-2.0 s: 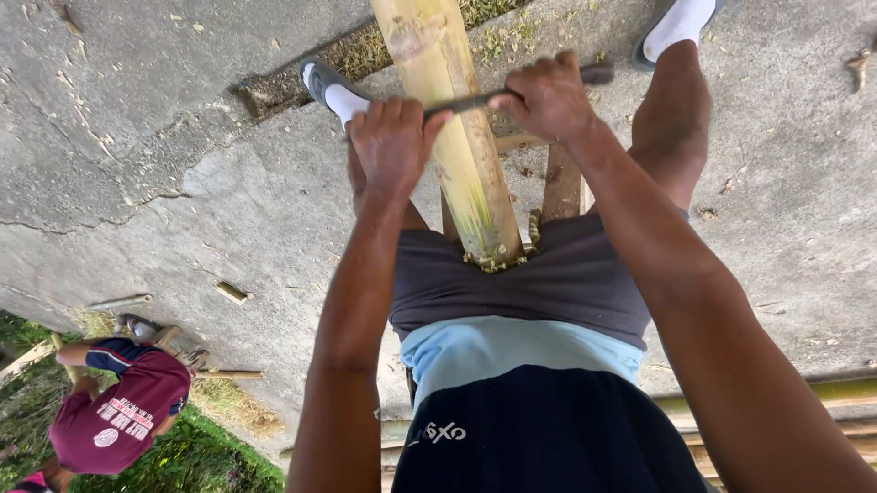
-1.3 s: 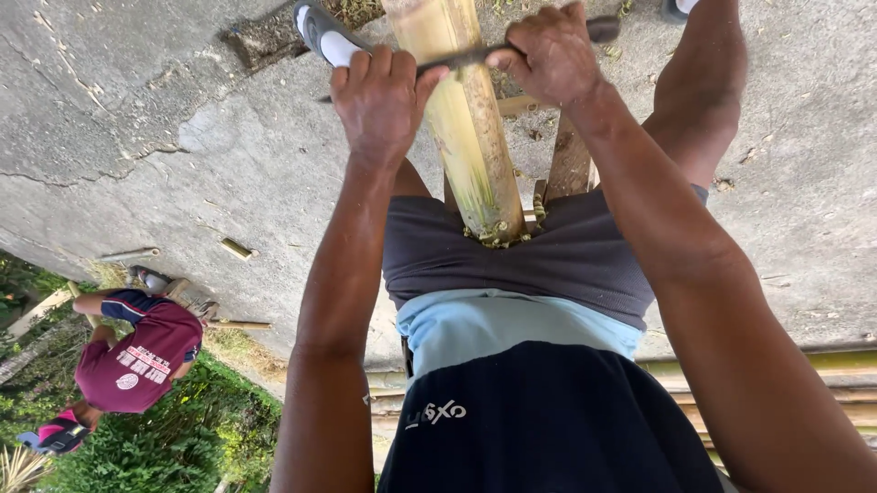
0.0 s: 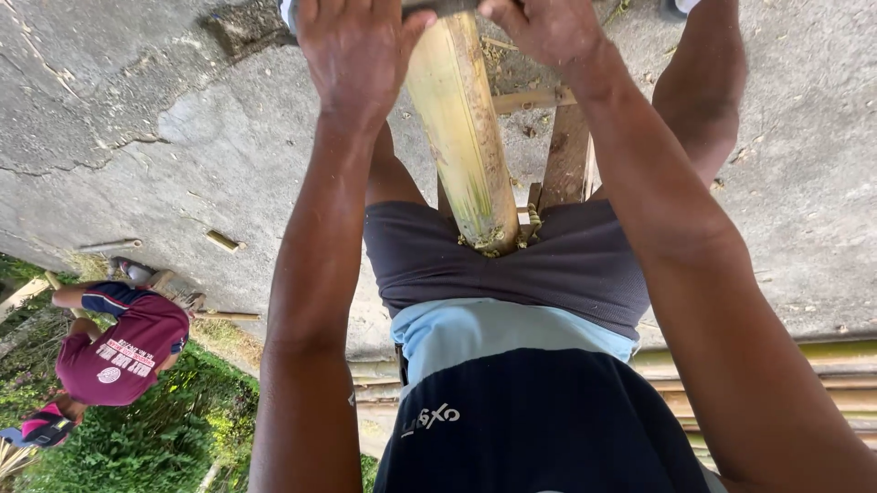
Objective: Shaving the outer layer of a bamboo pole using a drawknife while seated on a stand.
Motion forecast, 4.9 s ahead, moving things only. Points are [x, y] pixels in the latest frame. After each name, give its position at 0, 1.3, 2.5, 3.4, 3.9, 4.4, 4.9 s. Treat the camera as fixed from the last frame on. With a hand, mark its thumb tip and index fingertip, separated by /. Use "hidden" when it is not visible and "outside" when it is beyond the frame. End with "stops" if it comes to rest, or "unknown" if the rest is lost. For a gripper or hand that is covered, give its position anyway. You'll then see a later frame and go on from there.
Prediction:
dark metal drawknife blade: [452, 5] [463, 85] [453, 14] [464, 108] [441, 32] [478, 186] [456, 110]
left hand: [438, 20]/outside [441, 102]/[400, 104] [433, 34]/[393, 7] [444, 132]/[407, 132] [411, 39]/[383, 42] [461, 203]/[427, 208] [431, 136]/[395, 130]
right hand: [491, 13]/[504, 4] [483, 83]/[524, 86] [487, 25]/[501, 21] [489, 110]/[523, 115] unknown

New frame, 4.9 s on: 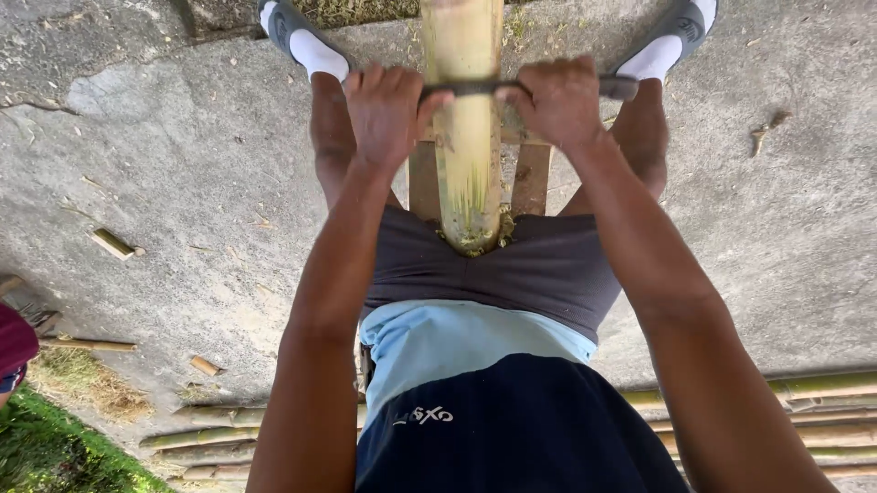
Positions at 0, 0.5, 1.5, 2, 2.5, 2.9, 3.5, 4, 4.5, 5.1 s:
dark metal drawknife blade: [474, 88] [504, 70] [506, 16] [506, 108] [504, 186] [513, 178] [484, 100] [482, 97] [483, 25] outside
left hand: [454, 102]/[415, 94] [485, 78]/[447, 68] [485, 35]/[459, 17] [484, 112]/[458, 104] [484, 187]/[456, 165] [462, 180]/[444, 168] [445, 77]/[427, 85] [432, 58]/[434, 71] outside outside
right hand: [494, 95]/[533, 105] [528, 80]/[567, 86] [524, 26]/[570, 24] [521, 115]/[563, 118] [524, 199]/[551, 201] [559, 189]/[573, 175] [528, 100]/[546, 116] [528, 101]/[533, 105] [537, 35]/[537, 52] [535, 6]/[535, 22]

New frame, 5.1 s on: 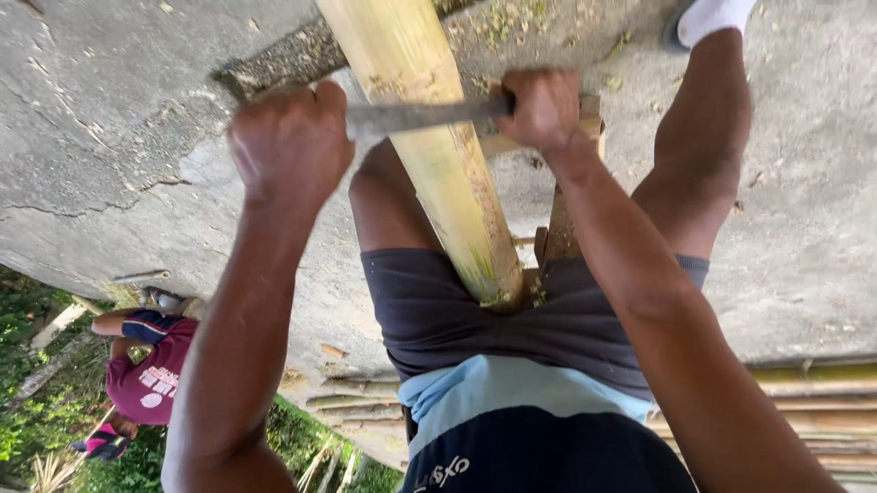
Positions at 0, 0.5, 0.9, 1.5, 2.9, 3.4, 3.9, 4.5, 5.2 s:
dark metal drawknife blade: [418, 115] [416, 123] [406, 94] [420, 111] [422, 87] [419, 78] [429, 106] [436, 96] [435, 119]
left hand: [320, 110]/[313, 128] [307, 103]/[306, 138] [303, 76]/[293, 110] [315, 84]/[308, 98] [322, 55]/[318, 64] [320, 70]/[321, 80] [327, 56]/[318, 74] [345, 49]/[334, 69] [335, 70]/[324, 92]
right hand: [501, 82]/[506, 97] [499, 98]/[504, 111] [497, 94]/[498, 98] [501, 87]/[510, 106] [508, 104]/[515, 111] [503, 99]/[508, 97] [509, 109]/[512, 116] [505, 106]/[507, 110] [498, 122]/[503, 119]

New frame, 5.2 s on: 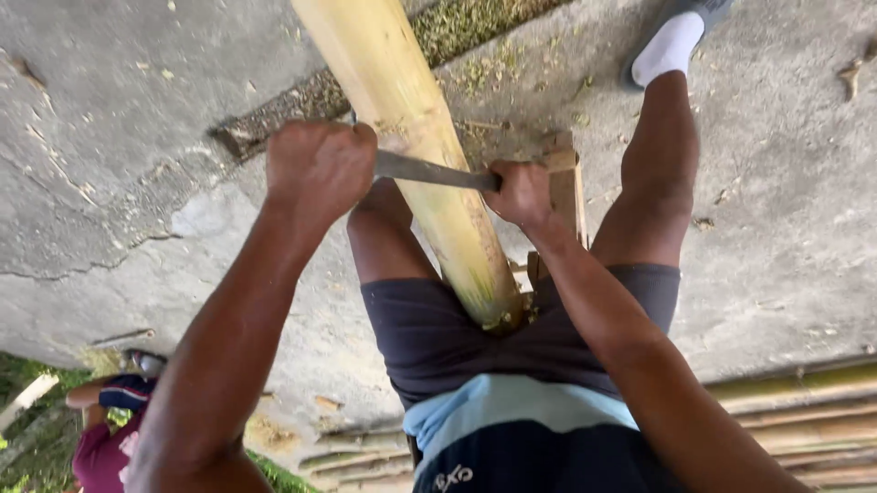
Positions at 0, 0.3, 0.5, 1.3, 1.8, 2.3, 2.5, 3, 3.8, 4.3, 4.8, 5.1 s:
dark metal drawknife blade: [429, 173] [428, 158] [419, 128] [420, 107] [417, 92] [421, 92] [424, 92] [435, 136] [467, 231] [463, 223] [510, 105] [532, 117]
thick pale shaved bamboo pole: [428, 162] [428, 162] [428, 162] [428, 162] [428, 162] [428, 162] [428, 162] [428, 162] [428, 162] [428, 162] [452, 203] [456, 211]
left hand: [343, 134]/[332, 151] [347, 121]/[334, 138] [339, 111]/[332, 124] [376, 105]/[321, 106] [387, 106]/[338, 100] [393, 94]/[343, 79] [400, 98]/[347, 89] [403, 122]/[359, 102] [404, 235]/[400, 225] [437, 237]/[401, 216] [479, 219]/[407, 204] [496, 251]/[426, 233]
right hand: [486, 174]/[490, 171] [491, 162]/[494, 169] [487, 148]/[491, 156] [467, 98]/[492, 112] [469, 109]/[490, 130] [467, 117]/[483, 139] [465, 120]/[482, 142] [473, 130]/[488, 154] [518, 226]/[525, 220] [506, 212]/[517, 219] [508, 169]/[521, 181] [505, 199]/[514, 210]

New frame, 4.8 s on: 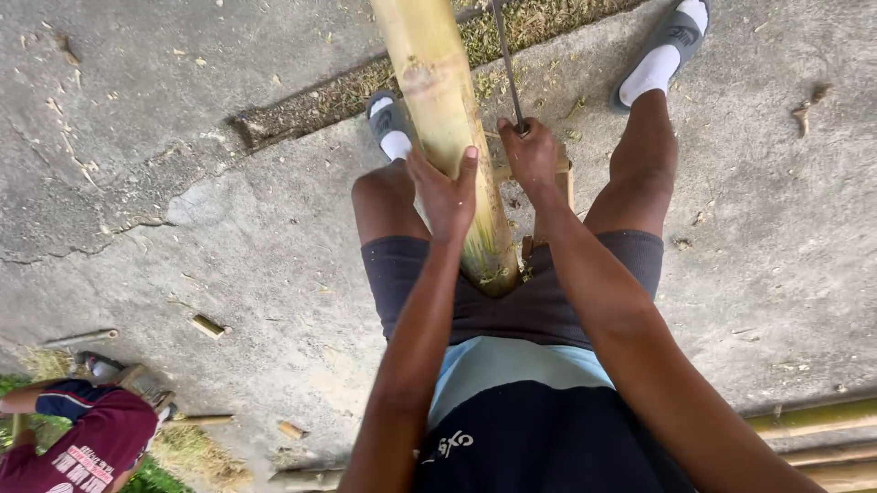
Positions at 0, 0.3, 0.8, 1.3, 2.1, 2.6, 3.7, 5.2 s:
dark metal drawknife blade: [508, 66] [527, 77] [529, 121] [459, 154] [469, 195] [475, 204] [482, 247] [446, 152]
thick pale shaved bamboo pole: [452, 142] [464, 148] [483, 168] [465, 183] [463, 235] stops
left hand: [478, 148]/[412, 136] [493, 175]/[427, 167] [482, 226]/[463, 201] [484, 247]/[429, 217] [471, 232]/[419, 158] [434, 217]/[413, 198] [444, 249]/[426, 248] [424, 156]/[402, 153]
right hand: [503, 125]/[513, 142] [499, 151]/[504, 171] [507, 222]/[522, 228] [514, 216]/[542, 212] [527, 189]/[539, 188] [532, 198]/[541, 190] [528, 228]/[550, 234] [473, 159]/[486, 148]

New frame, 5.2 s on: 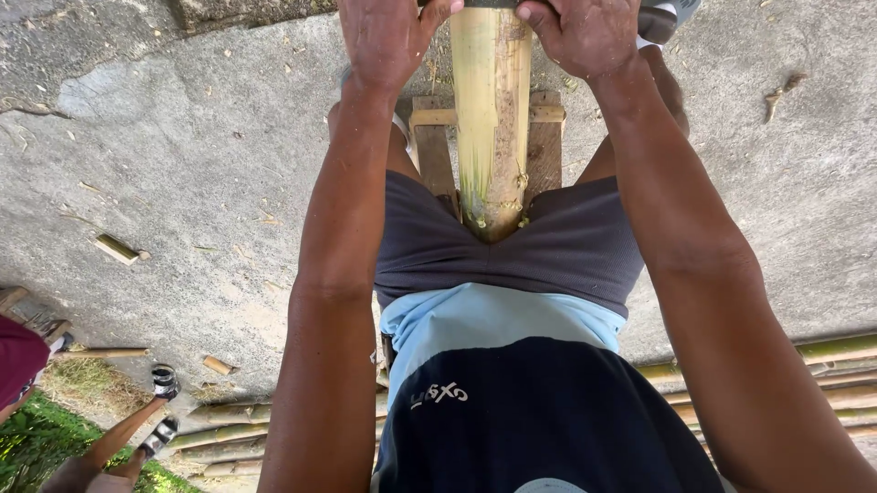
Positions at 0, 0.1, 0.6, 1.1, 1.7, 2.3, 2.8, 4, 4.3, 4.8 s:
dark metal drawknife blade: [491, 3] [489, 15] [491, 92] [495, 88] [496, 77] [501, 130] outside [502, 100] outside [492, 73]
left hand: [463, 5]/outside [463, 16]/outside [472, 101]/[436, 80] [472, 100]/[436, 98] [478, 91]/[439, 78] [478, 140]/[446, 132] [459, 13]/outside [481, 111]/[445, 107] outside [477, 79]/[435, 64]
right hand: [524, 15]/[538, 6] [525, 26]/[537, 11] [513, 95]/[556, 107] [527, 97]/[562, 107] [523, 85]/[563, 95] [526, 138]/[555, 140] [521, 17]/outside [536, 110]/[570, 117] outside [517, 76]/[554, 86]

